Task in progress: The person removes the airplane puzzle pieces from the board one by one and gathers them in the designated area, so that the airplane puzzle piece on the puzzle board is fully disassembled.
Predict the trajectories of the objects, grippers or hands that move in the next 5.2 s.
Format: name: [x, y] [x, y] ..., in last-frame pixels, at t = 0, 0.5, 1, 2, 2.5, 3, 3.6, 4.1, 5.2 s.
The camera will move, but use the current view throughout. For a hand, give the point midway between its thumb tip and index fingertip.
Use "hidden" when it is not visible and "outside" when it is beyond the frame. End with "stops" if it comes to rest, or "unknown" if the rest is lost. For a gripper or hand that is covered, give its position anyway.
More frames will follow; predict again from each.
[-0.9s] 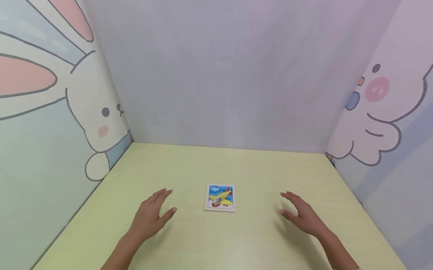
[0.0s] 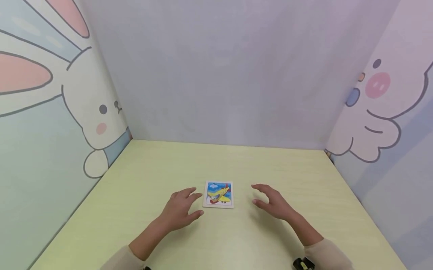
left hand: [201, 207] [216, 214] stops
right hand: [254, 196] [242, 193] [231, 189] [216, 184] [213, 187] [213, 188] [214, 186] [213, 187] [215, 183]

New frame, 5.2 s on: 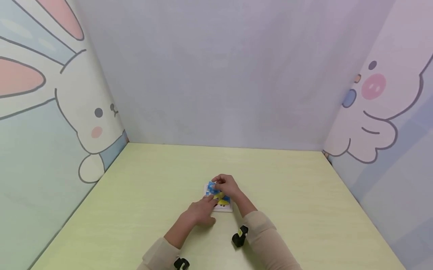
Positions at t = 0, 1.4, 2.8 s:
blue puzzle piece with white cloud: [212, 186] [241, 185] hidden
left hand: [216, 214] [218, 213] [224, 211]
right hand: [213, 186] [244, 185] [230, 185]

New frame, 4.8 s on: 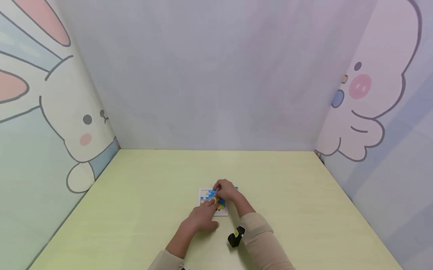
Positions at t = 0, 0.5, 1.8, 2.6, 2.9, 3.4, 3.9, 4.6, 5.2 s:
blue sky puzzle piece: [212, 193] [212, 193] [212, 192] [212, 191] [215, 192] [224, 191] [237, 190] [249, 188] [248, 189]
right hand: [214, 195] [214, 195] [214, 194] [215, 193] [217, 193] [227, 192] [241, 190] [254, 189] [253, 189]

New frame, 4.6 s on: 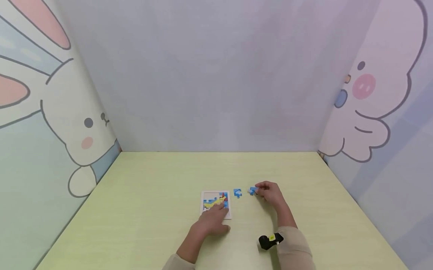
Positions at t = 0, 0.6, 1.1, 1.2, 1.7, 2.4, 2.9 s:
right hand: [258, 190] [257, 190] [260, 190] [261, 189] [254, 189] [232, 194] [227, 198]

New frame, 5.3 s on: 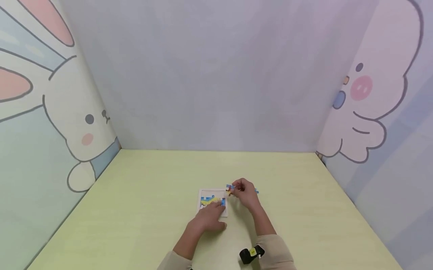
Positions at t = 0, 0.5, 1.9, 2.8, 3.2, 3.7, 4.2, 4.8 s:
puzzle piece with red airplane tail: [231, 189] [247, 190] [271, 193] stops
left hand: [225, 220] [226, 219] [226, 220] [226, 219] [225, 218] [213, 223] [208, 227] [208, 228]
right hand: [234, 191] [250, 190] [277, 193] [276, 193] [276, 192] [279, 193] [265, 189] [245, 189]

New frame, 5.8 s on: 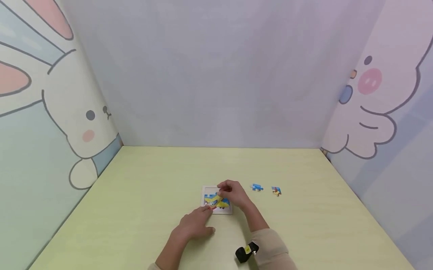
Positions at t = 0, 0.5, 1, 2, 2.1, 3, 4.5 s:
blue puzzle piece with yellow wing: [208, 199] [208, 199] [209, 199] [211, 195] [211, 195] [234, 191] [240, 200]
left hand: [212, 225] [213, 225] [213, 224] [213, 224] [213, 224] [220, 223] [223, 226]
right hand: [218, 193] [212, 199] [211, 200] [215, 194] [214, 195] [238, 194] [243, 198]

